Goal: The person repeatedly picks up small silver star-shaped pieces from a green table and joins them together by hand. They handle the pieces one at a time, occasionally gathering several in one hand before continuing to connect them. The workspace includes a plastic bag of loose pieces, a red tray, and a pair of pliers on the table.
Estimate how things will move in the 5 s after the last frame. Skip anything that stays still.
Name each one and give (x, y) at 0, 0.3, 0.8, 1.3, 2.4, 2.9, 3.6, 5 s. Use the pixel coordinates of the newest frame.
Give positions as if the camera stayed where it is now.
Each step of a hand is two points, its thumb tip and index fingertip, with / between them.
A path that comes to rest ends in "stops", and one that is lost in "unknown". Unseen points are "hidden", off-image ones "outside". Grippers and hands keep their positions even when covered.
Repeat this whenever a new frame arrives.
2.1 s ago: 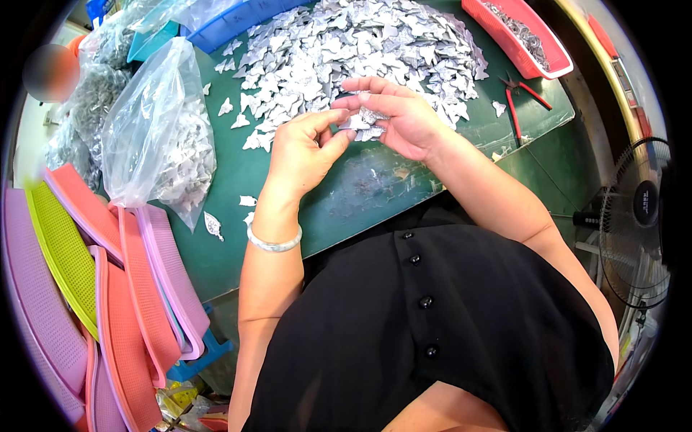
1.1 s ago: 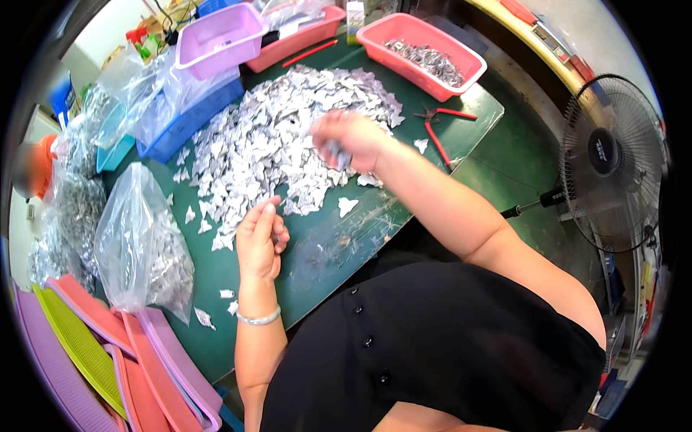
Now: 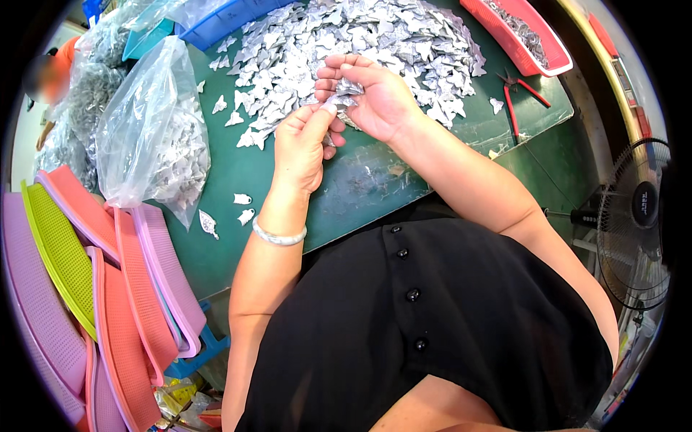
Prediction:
handful of silver metal pieces: (346, 95) (345, 101) (360, 88) (346, 91) (347, 82) (338, 96) (323, 131) hidden
left hand: (329, 108)/(335, 115) (321, 107)/(331, 114) (310, 108)/(320, 103) (341, 114)/(340, 113) (317, 112)/(311, 114) (323, 104)/(324, 107) (294, 100)/(329, 98) (123, 93)/(118, 86)
right hand: (344, 67)/(331, 61) (354, 83)/(338, 61) (363, 76)/(348, 51) (350, 81)/(331, 51) (359, 70)/(338, 48) (346, 78)/(320, 57) (351, 53)/(289, 72) (394, 112)/(380, 71)

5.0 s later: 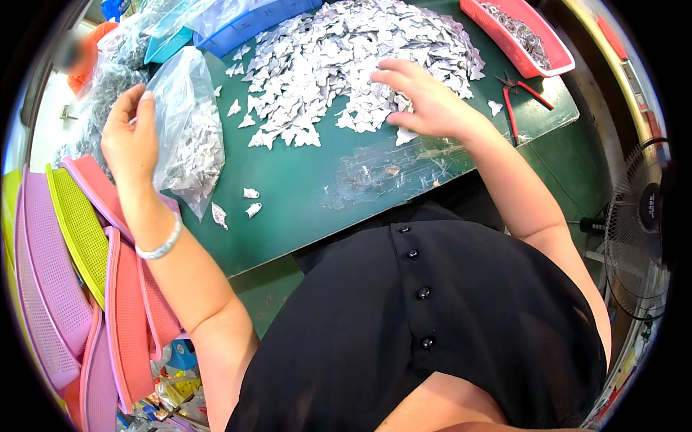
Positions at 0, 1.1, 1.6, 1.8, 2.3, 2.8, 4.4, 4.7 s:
handful of silver metal pieces: hidden hidden (371, 67) (359, 76) (343, 91) (346, 97) (344, 108) (347, 108)
left hand: (146, 95)/(142, 88) (319, 131)/(315, 125) (325, 124)/(325, 117) (321, 100)/(320, 89) (314, 95)/(314, 85) (298, 97)/(304, 94) (303, 99)/(307, 96) (290, 96)/(302, 91)
right hand: (392, 115)/(377, 77) (371, 110)/(363, 103) (370, 68)/(361, 56) (364, 55)/(351, 56) (349, 66)/(332, 72) (353, 71)/(332, 79) (346, 100)/(325, 85) (349, 100)/(327, 84)

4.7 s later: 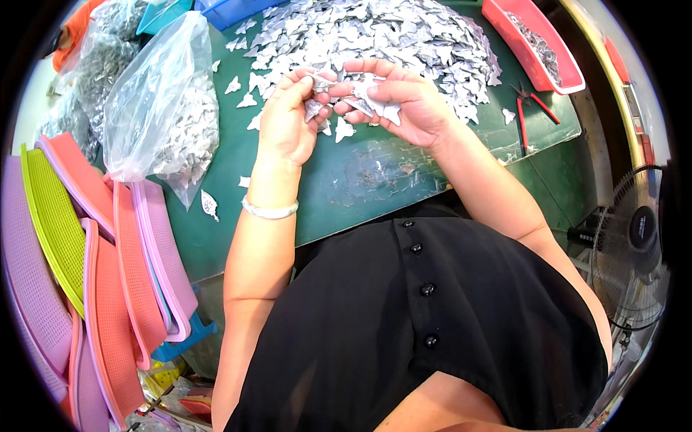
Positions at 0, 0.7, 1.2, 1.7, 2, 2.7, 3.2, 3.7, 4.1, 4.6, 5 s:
handful of silver metal pieces: (368, 97) (366, 104) (373, 101) (365, 107) (370, 114) (375, 115) (369, 121) (368, 106) (364, 93) stops
left hand: (302, 77)/(316, 73) (342, 94)/(343, 91) (309, 79)/(313, 78) (346, 95)/(345, 83) (351, 101)/(353, 97) (365, 118)/(366, 99) (343, 100)/(343, 109) (340, 98)/(346, 98) (341, 97)/(344, 81) (346, 95)/(343, 76) (348, 94)/(348, 83)
right hand: (372, 89)/(347, 68) (379, 110)/(342, 75) (386, 101)/(351, 68) (380, 116)/(343, 77) (381, 121)/(344, 81) (371, 74)/(347, 80) (358, 97)/(342, 95) (370, 92)/(354, 86) (381, 82)/(362, 74) (376, 86)/(367, 70) (378, 89)/(372, 72)

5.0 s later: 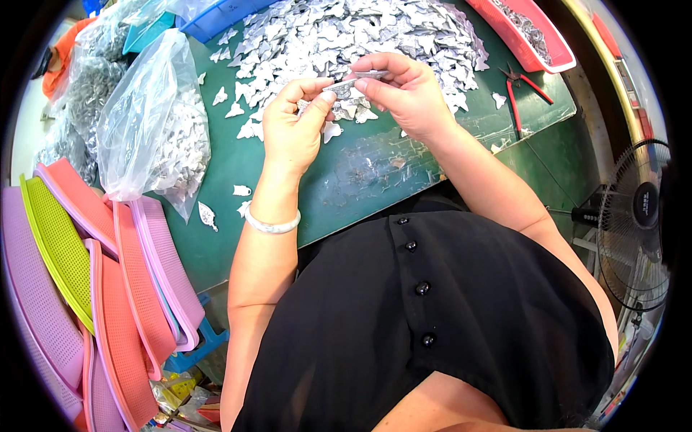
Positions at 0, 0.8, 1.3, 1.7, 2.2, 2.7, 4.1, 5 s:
handful of silver metal pieces: (346, 85) (335, 97) (337, 102) (340, 109) (341, 109) (339, 112) (332, 126) (349, 99)
left hand: (331, 94)/(330, 83) (327, 91)/(330, 79) (332, 96)/(338, 84) (333, 95)/(337, 85) (335, 91)/(342, 92) (338, 94)/(346, 97) (333, 98)/(345, 99) (358, 109)/(352, 84)
right hand: (360, 86)/(352, 69) (351, 109)/(351, 104) (346, 119)/(349, 124) (346, 124)/(348, 133) (344, 124)/(343, 132) (356, 106)/(353, 107) (452, 3)/(423, 10) (368, 106)/(347, 54)

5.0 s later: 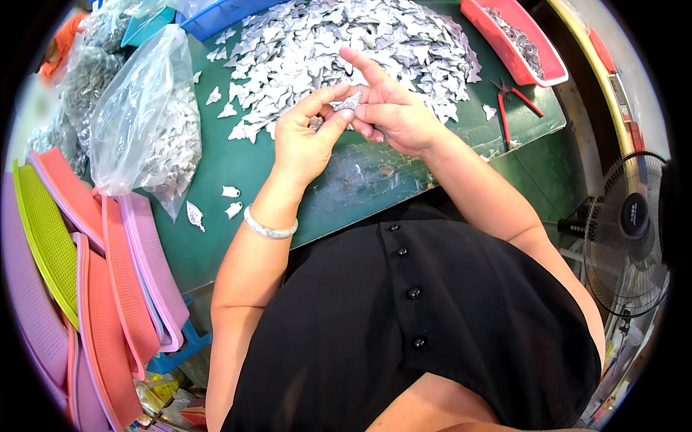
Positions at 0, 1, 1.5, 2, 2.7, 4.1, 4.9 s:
handful of silver metal pieces: (342, 106) (346, 132) (335, 129) (337, 128) (301, 121) hidden hidden
left hand: (350, 116)/(345, 90) (345, 112)/(354, 109) (318, 103)/(343, 105) (309, 93)/(354, 101) (290, 87)/(303, 96) (254, 138)/(248, 131) (285, 204)/(282, 194)
right hand: (360, 114)/(343, 61) (409, 33)/(345, 38) (405, 39)/(323, 40) (397, 72)/(386, 58) (389, 87)/(396, 35) (342, 50)/(344, 44) (500, 25)/(504, 27)

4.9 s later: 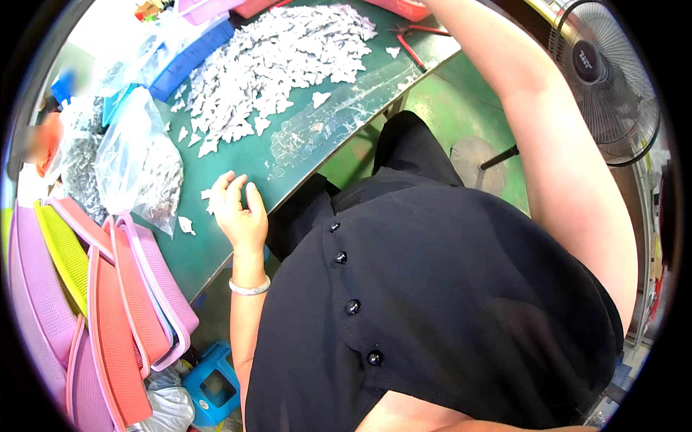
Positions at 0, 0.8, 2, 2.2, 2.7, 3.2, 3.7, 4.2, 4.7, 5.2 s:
handful of silver metal pieces: hidden hidden (290, 35) (286, 52) (269, 76) (270, 83) (275, 76) (273, 77) (275, 81) (272, 83)
left hand: (250, 187)/(244, 179) (257, 190)/(250, 182) (267, 81)/(267, 77) (259, 71)/(261, 68) (250, 90)/(253, 84) (251, 89)/(252, 85) (240, 94)/(245, 88) (262, 90)/(262, 77) (261, 89)/(262, 82) (246, 86)/(251, 88)
right hand: outside (295, 31)/(282, 6) (283, 30)/(280, 29) (281, 38)/(272, 42) (262, 56)/(259, 63) (263, 75)/(257, 75) (273, 73)/(260, 67) (269, 74)/(256, 70) (267, 67)/(259, 74) (270, 62)/(254, 79)

